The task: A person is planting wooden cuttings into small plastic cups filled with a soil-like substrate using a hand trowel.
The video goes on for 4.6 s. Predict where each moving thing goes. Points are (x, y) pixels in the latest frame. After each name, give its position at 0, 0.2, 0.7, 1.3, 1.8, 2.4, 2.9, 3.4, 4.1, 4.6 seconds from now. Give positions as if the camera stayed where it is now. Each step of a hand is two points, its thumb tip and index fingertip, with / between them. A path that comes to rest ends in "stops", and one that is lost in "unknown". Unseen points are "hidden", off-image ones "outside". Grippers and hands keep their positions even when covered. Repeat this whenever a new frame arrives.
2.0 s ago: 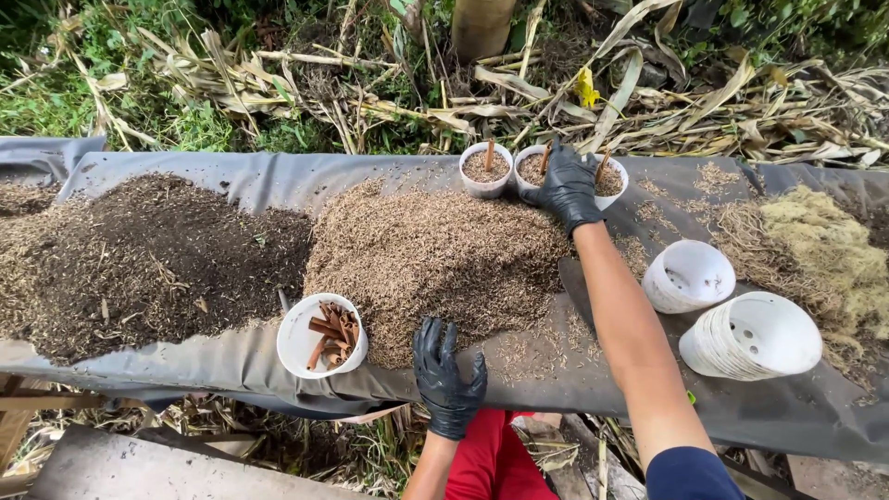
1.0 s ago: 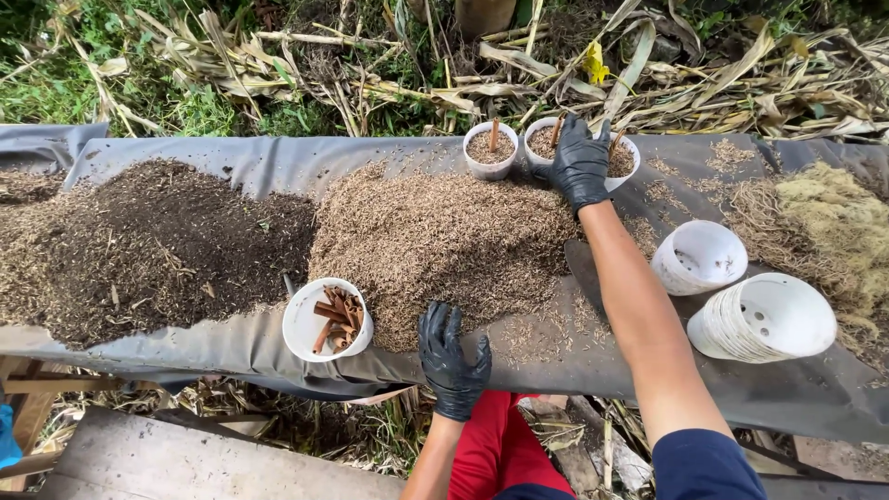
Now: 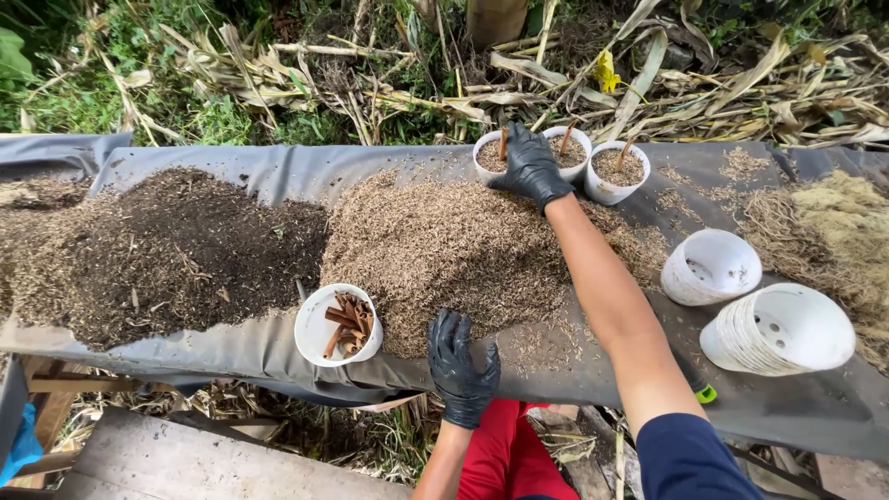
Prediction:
white plastic cup with drainage holes: (706, 274) (706, 274) (706, 274) (706, 274) (706, 274) (697, 272) (706, 269) (705, 266) (609, 334) (612, 337)
short stack of white plastic cups: (713, 267) (713, 267) (713, 267) (713, 267) (713, 267) (701, 263) (710, 259) (709, 255) (610, 312) (620, 311)
left hand: (487, 344)/(466, 318) (487, 343)/(467, 319) (487, 343)/(467, 319) (492, 344)/(466, 315) (488, 343)/(467, 317) (491, 347)/(470, 321) (491, 348)/(472, 322) (493, 349)/(474, 323) (633, 365)/(582, 273) (632, 372)/(585, 286)
right hand: (483, 187)/(507, 120) (485, 181)/(505, 113) (488, 182)/(521, 111) (570, 304)/(573, 273) (728, 331)/(796, 264) (669, 286)/(693, 228) (679, 281)/(700, 228) (677, 267)/(695, 218) (584, 317)/(572, 263) (599, 324)/(595, 268)

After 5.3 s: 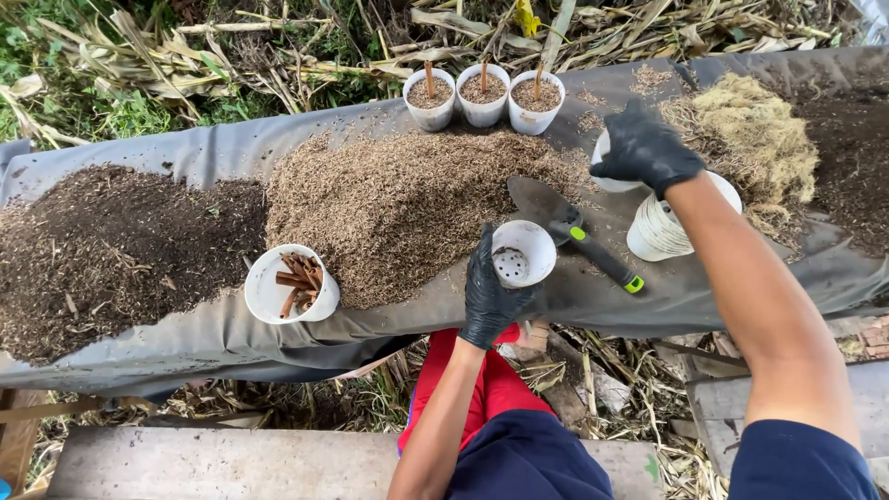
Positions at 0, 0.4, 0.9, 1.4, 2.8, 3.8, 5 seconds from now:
white plastic cup with drainage holes: (521, 254) (493, 261) (475, 267) (458, 272) stops
black and green hand trowel: (568, 228) (568, 228) (568, 228) (550, 220) (505, 219) (486, 218) (476, 255)
left hand: (543, 282)/(490, 225) (514, 290)/(455, 234) unknown
right hand: (584, 177)/(605, 125) (587, 183)/(609, 123) (521, 235)/(528, 207) (575, 253)/(588, 234) (539, 246)/(544, 237) (530, 253)/(528, 229) (566, 275)/(556, 242)

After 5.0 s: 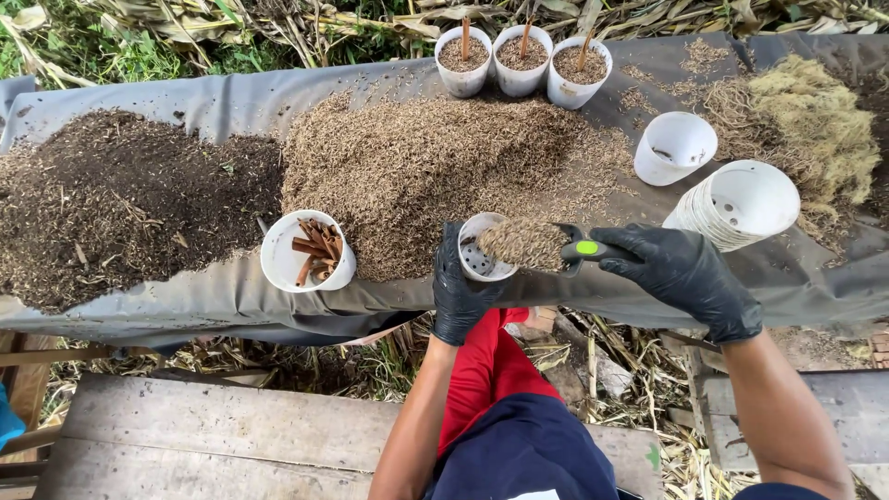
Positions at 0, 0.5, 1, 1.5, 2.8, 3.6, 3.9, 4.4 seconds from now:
black and green hand trowel: (569, 247) (557, 238) (553, 238) (556, 236) (606, 223) (539, 223) (571, 221) (594, 237)
left hand: (509, 271)/(451, 229) (517, 275)/(457, 223) (514, 270)/(471, 231) (512, 273)/(475, 233) (503, 271)/(459, 234) (505, 273)/(453, 239) stops
right hand: (606, 262)/(600, 227) (583, 253)/(576, 222) (587, 247)/(563, 220) (585, 244)/(562, 221) (643, 238)/(635, 209) (554, 244)/(562, 223) (595, 245)/(602, 223) (641, 256)/(626, 237)

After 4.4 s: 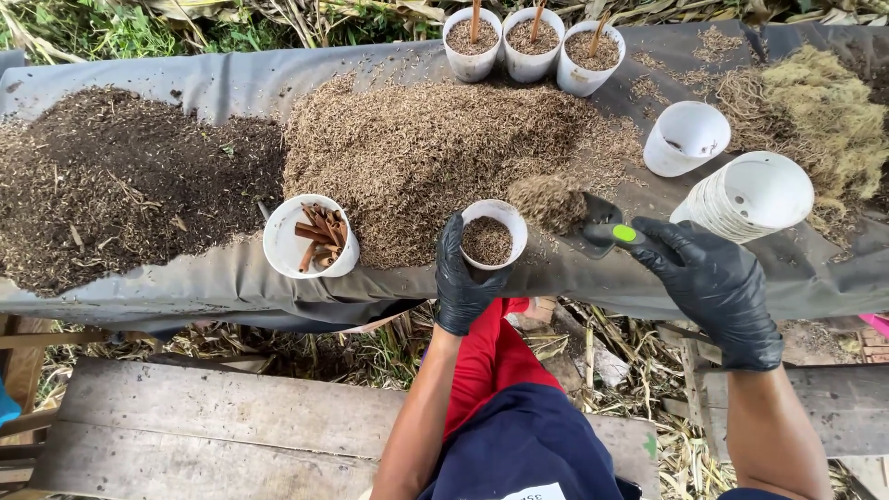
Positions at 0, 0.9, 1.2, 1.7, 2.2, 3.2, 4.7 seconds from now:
black and green hand trowel: (603, 226) (581, 244) (564, 237) (588, 238) (576, 234) (594, 227) (563, 206)
left hand: (509, 260)/(458, 222) (520, 265)/(466, 220) (518, 263)/(462, 218) (525, 266)/(468, 218) (524, 264)/(470, 217) (515, 258)/(463, 219) (518, 260)/(442, 207)
right hand: (650, 247)/(636, 227) (615, 261)/(601, 221) (588, 252)/(584, 213) (613, 239)/(613, 234) (608, 213)/(605, 223) (608, 242)/(605, 228) (593, 226)/(592, 201)

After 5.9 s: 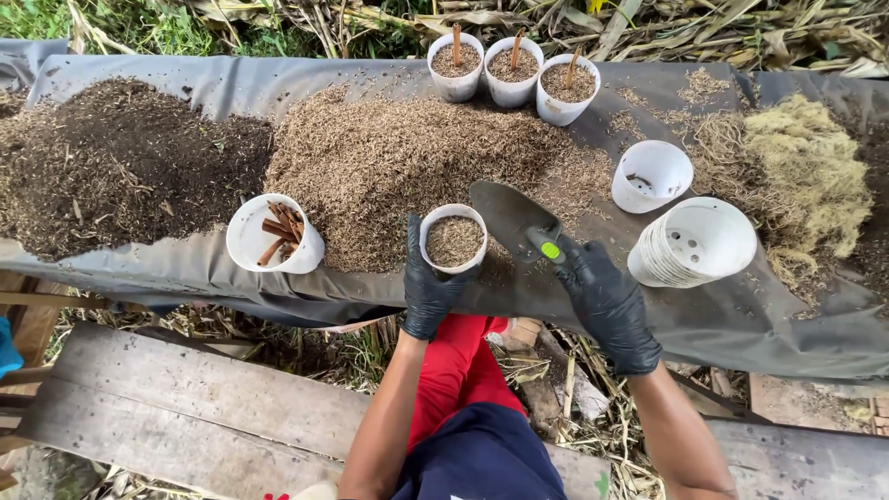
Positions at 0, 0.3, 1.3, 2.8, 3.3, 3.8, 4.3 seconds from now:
white plastic cup with drainage holes: (453, 239) (462, 240) (450, 247) (470, 225) (465, 224) (478, 228) (484, 228)
black and green hand trowel: (538, 239) (552, 233) (544, 227) (555, 234) (541, 246) (546, 247) (550, 253)
left hand: (482, 265)/(411, 211) (486, 269)/(420, 212) (471, 272)/(411, 223) (490, 254)/(424, 195) (483, 254)/(420, 195) (495, 260)/(438, 199) (502, 262)/(444, 199)
right hand: (559, 269)/(563, 238) (575, 266)/(579, 237) (563, 254)/(571, 233) (562, 267)/(569, 250) (547, 273)/(558, 257) (551, 283)/(562, 261) (548, 287)/(561, 265)

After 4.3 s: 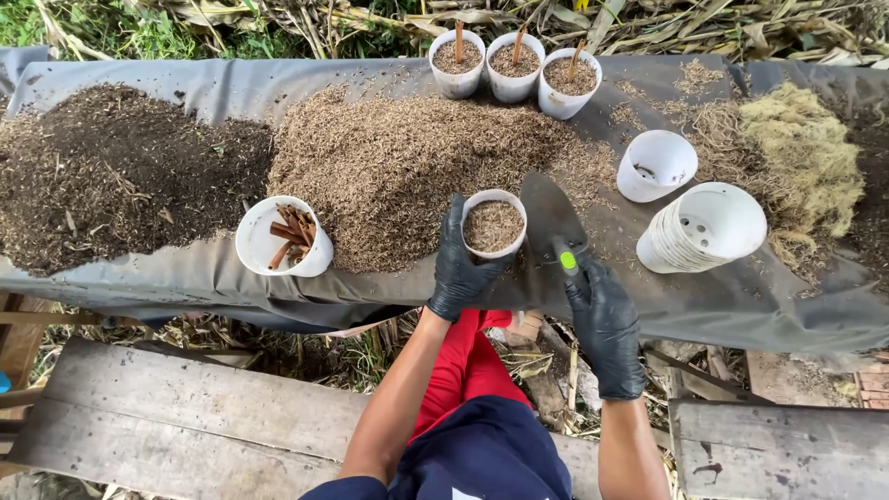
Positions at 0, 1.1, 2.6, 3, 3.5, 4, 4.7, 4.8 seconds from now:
white plastic cup with drainage holes: (493, 225) (532, 268) (511, 233) stops
black and green hand trowel: (563, 246) (595, 233) (587, 222) stops
brown wooden cutting: hidden hidden hidden hidden (291, 223) (263, 207) (432, 233) (455, 233)
left hand: (515, 257)/(454, 196) (548, 298)/(501, 225) (311, 254)/(310, 236) (285, 247)/(278, 235) (282, 238)/(280, 236) (240, 196)/(240, 197) (439, 209)/(434, 207) (458, 212)/(454, 209)
right hand: (562, 279)/(574, 257) (587, 247)/(597, 247) (587, 241)/(598, 241) (587, 238)/(599, 237) (582, 235)/(595, 231) (585, 238)/(598, 236) (578, 225)/(592, 221) (581, 232)/(596, 224)

